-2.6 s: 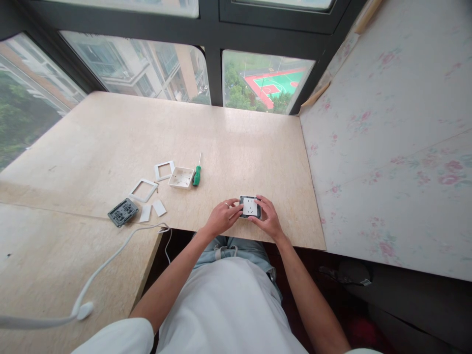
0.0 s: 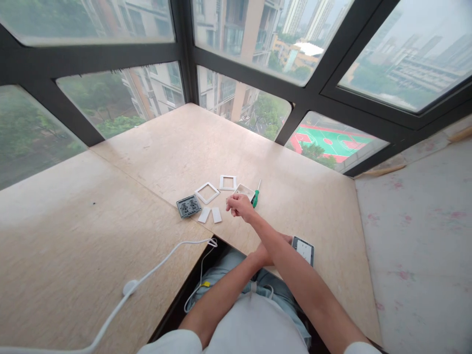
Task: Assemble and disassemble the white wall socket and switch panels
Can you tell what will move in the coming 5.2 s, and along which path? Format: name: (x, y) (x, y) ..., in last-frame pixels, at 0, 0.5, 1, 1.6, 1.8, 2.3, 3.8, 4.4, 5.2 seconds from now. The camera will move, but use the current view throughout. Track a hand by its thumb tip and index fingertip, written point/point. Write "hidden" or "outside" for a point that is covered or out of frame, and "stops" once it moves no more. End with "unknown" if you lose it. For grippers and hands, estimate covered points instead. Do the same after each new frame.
white socket with dark grey rim: hidden (309, 249) (302, 249) (304, 249) (306, 250) (305, 249) (305, 249) (304, 249) (300, 251)
small metal screw: (227, 204) (290, 226) (329, 263) (326, 258) (324, 254) (316, 253) hidden hidden hidden
right hand: (227, 202)/(229, 204) (294, 225)/(290, 225) (337, 263)/(331, 263) (329, 259)/(324, 257) (327, 257)/(321, 255) (320, 257)/(312, 253) (315, 262)/(317, 248) (301, 267)/(317, 245) (300, 265)/(317, 247)

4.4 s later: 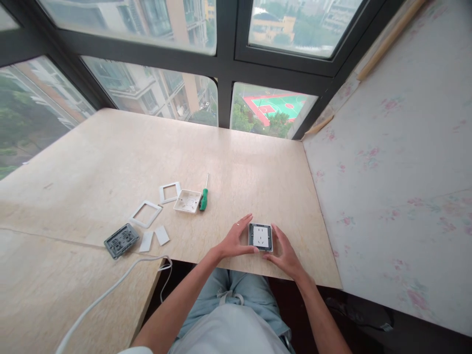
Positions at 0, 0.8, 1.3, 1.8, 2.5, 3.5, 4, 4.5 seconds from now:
green-handled screwdriver: (204, 197) (205, 196) (199, 196) (198, 202) (237, 224) (248, 219) (250, 220) (252, 222)
left hand: (258, 253)/(254, 216) (206, 211)/(204, 210) (201, 209)/(195, 209) (194, 208)/(191, 203) (228, 214)/(232, 207) (246, 211)/(248, 203) (248, 211)/(250, 205) (252, 213)/(253, 206)
right hand: (264, 253)/(274, 225) (263, 251)/(274, 227) (265, 250)/(275, 227) (264, 250)/(275, 227) (258, 253)/(266, 222) (258, 251)/(262, 224) stops

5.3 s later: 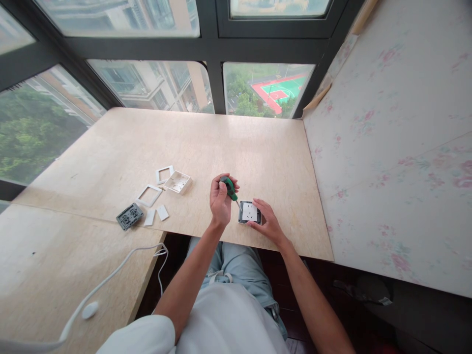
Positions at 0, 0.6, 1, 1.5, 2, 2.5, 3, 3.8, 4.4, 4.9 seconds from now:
green-handled screwdriver: (232, 194) (238, 191) (244, 192) (239, 192) (238, 190) (240, 195) (239, 197) (238, 198) (238, 193) (240, 191)
left hand: (223, 181)/(229, 177) (248, 189)/(246, 185) (250, 194)/(251, 185) (249, 188)/(243, 185) (245, 184)/(246, 186) (240, 177)/(252, 182) (238, 180)/(248, 187) (238, 189)/(248, 184) (238, 187)/(247, 188) (237, 177)/(244, 183)

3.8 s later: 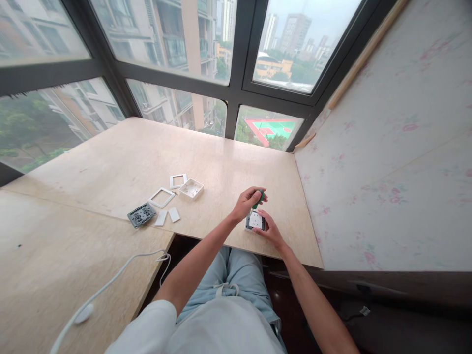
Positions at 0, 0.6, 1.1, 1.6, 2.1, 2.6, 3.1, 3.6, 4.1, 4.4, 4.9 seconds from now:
left hand: (261, 192)/(265, 191) (261, 191)/(263, 194) (258, 185)/(260, 191) (261, 190)/(267, 192) (270, 195)/(265, 193) (256, 181)/(264, 194) (262, 188)/(266, 197) (269, 194)/(263, 195) (259, 184)/(264, 200) (262, 185)/(265, 197) (253, 183)/(260, 199)

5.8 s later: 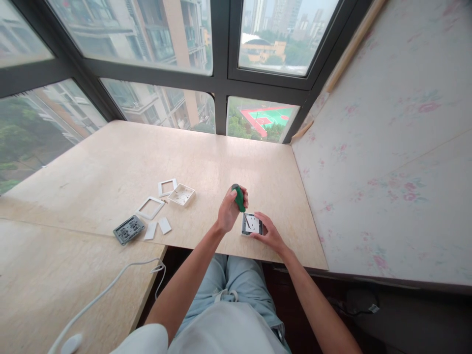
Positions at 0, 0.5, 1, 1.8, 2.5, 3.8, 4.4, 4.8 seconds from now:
green-handled screwdriver: (240, 202) (266, 214) (283, 216) (277, 212) (274, 214) stops
left hand: (236, 190)/(245, 192) (266, 217)/(275, 209) (256, 237)/(252, 204) (256, 237)/(256, 215) stops
right hand: (251, 234)/(253, 214) (265, 227)/(264, 212) (284, 219)/(288, 208) (278, 214)/(280, 205) (269, 215)/(280, 197) (270, 213)/(271, 204) (267, 213)/(270, 202) (272, 212)/(272, 202)

